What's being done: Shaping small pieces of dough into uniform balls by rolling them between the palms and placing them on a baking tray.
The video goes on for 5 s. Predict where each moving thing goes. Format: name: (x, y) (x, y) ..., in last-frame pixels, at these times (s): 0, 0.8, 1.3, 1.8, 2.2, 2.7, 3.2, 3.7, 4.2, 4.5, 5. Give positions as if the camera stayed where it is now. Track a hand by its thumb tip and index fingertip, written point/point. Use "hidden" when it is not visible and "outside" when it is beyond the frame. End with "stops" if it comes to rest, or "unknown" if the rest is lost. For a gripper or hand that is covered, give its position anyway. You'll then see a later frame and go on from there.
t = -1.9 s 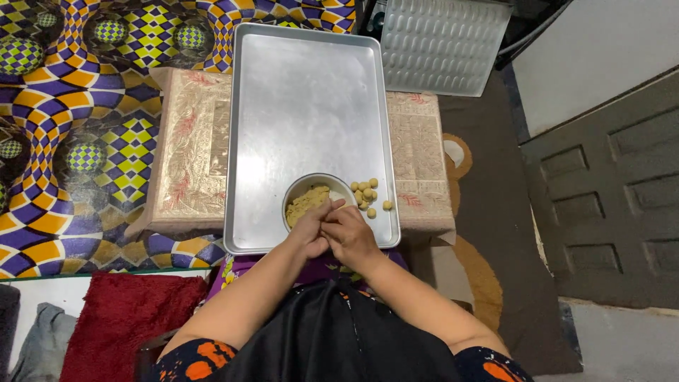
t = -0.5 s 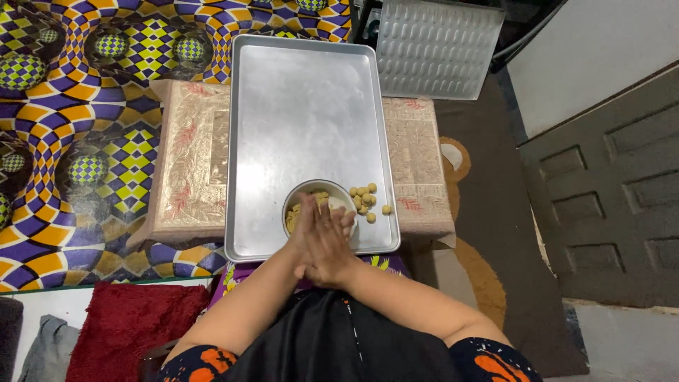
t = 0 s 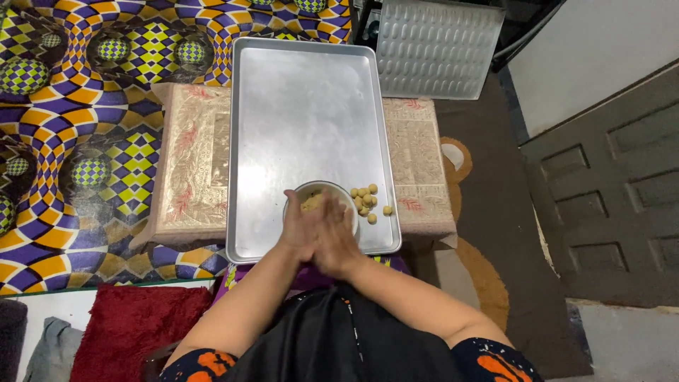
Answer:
left hand: (284, 189)/(333, 191) (299, 207)/(323, 196) (290, 190)/(329, 194) (287, 195)/(339, 199) (293, 194)/(322, 198) (294, 193)/(341, 198) (286, 195)/(338, 196) (289, 192)/(347, 204) (288, 192)/(349, 195) (291, 194)/(332, 199) (293, 193)/(335, 198)
right hand: (302, 251)/(322, 198) (309, 241)/(329, 193) (307, 248)/(319, 200) (314, 241)/(328, 198) (298, 260)/(315, 204) (311, 240)/(327, 197) (314, 240)/(330, 196) (319, 234)/(341, 186) (316, 229)/(341, 183) (294, 267)/(315, 206) (299, 259)/(321, 202)

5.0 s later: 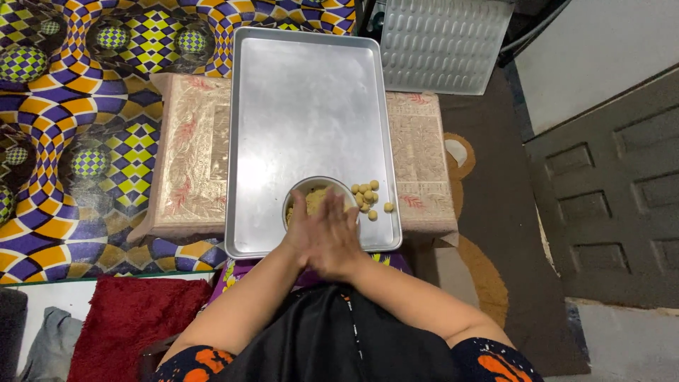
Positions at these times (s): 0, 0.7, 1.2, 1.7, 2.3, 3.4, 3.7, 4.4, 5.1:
left hand: (292, 189)/(335, 194) (312, 190)/(355, 198) (306, 197)/(351, 205) (304, 193)/(349, 201) (291, 190)/(345, 200) (326, 210)/(357, 209) (304, 194)/(345, 200) (303, 200)/(345, 206) (288, 193)/(343, 203)
right hand: (298, 255)/(320, 198) (308, 225)/(335, 175) (307, 226)/(336, 175) (304, 236)/(329, 182) (308, 257)/(318, 205) (310, 230)/(326, 182) (308, 247)/(318, 198) (312, 226)/(320, 181) (312, 246)/(317, 201)

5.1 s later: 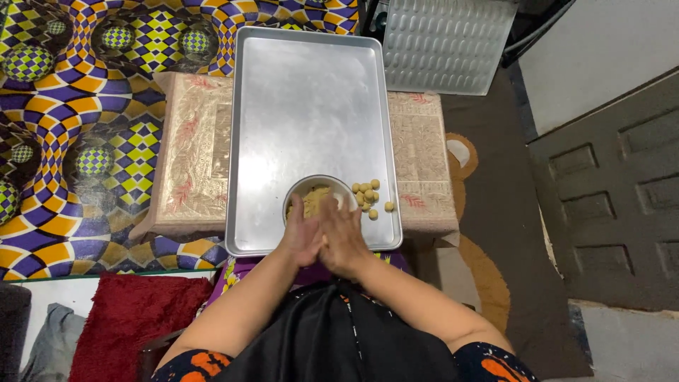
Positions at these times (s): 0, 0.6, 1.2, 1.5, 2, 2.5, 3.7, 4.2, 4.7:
left hand: (291, 191)/(345, 202) (294, 191)/(350, 204) (304, 185)/(349, 193) (299, 194)/(342, 199) (307, 196)/(343, 193) (299, 200)/(332, 190) (295, 191)/(341, 208) (295, 191)/(348, 205) (298, 193)/(347, 205)
right hand: (314, 245)/(319, 200) (316, 224)/(329, 180) (307, 236)/(307, 192) (318, 234)/(322, 182) (311, 227)/(313, 184) (300, 246)/(312, 195) (319, 227)/(329, 185) (316, 229)/(327, 188) (315, 232)/(323, 189)

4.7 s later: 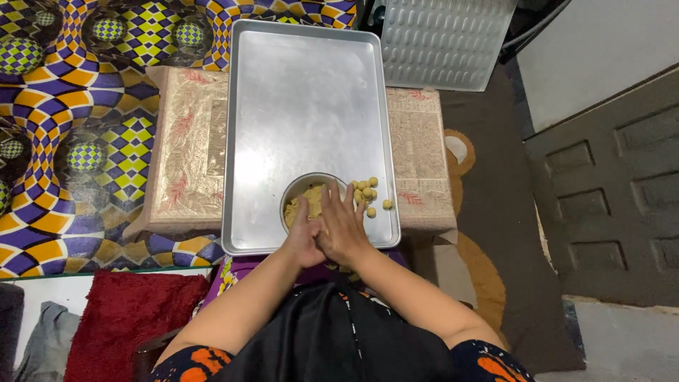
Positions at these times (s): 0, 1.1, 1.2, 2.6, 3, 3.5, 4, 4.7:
left hand: (296, 193)/(346, 205) (294, 192)/(347, 206) (306, 185)/(349, 190) (304, 194)/(350, 208) (301, 192)/(349, 206) (297, 192)/(350, 207) (300, 197)/(342, 204) (297, 195)/(343, 195)

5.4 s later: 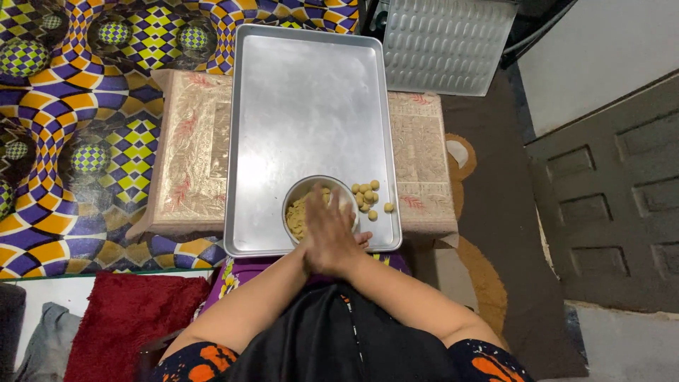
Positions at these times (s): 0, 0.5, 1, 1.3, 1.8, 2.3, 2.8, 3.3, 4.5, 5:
small yellow dough ball: hidden (323, 234) (359, 218) (374, 207) stops
left hand: (316, 202)/(340, 187) (290, 197)/(331, 203) (290, 183)/(311, 189) (276, 186)/(292, 188) (282, 187)/(296, 189) (285, 190)/(297, 190) (286, 190)/(297, 190) (288, 190)/(298, 189) (295, 177)/(336, 189) (298, 193)/(338, 191)
right hand: (308, 239)/(323, 190) (322, 246)/(319, 219) (356, 226)/(362, 211) (383, 212)/(387, 199) (345, 235)/(347, 218) (333, 234)/(332, 211) (334, 215)/(333, 213) (342, 208)/(333, 197) (295, 248)/(308, 184) (314, 232)/(332, 185)

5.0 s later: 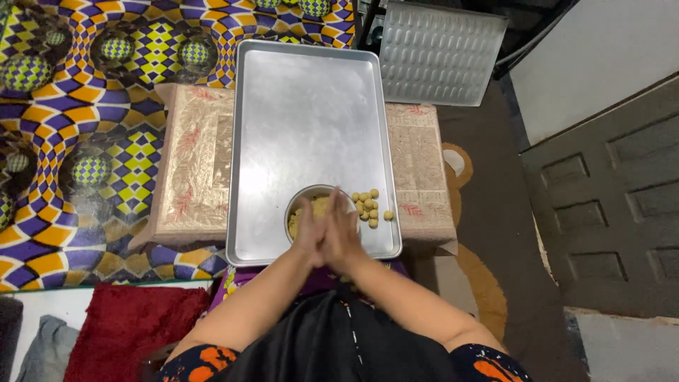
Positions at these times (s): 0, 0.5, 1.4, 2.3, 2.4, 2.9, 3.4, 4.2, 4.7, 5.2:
left hand: (298, 198)/(337, 195) (301, 195)/(353, 205) (302, 201)/(340, 201) (297, 205)/(324, 197) (289, 196)/(328, 196) (292, 195)/(340, 203) (305, 193)/(353, 212) (283, 198)/(335, 213) (285, 196)/(339, 202) (296, 194)/(348, 199)
right hand: (314, 237)/(331, 190) (325, 221)/(345, 177) (314, 215)/(335, 178) (302, 243)/(322, 195) (311, 248)/(329, 196) (321, 231)/(328, 191) (315, 216)/(338, 180) (302, 260)/(311, 206) (313, 239)/(327, 197) (312, 233)/(338, 184)

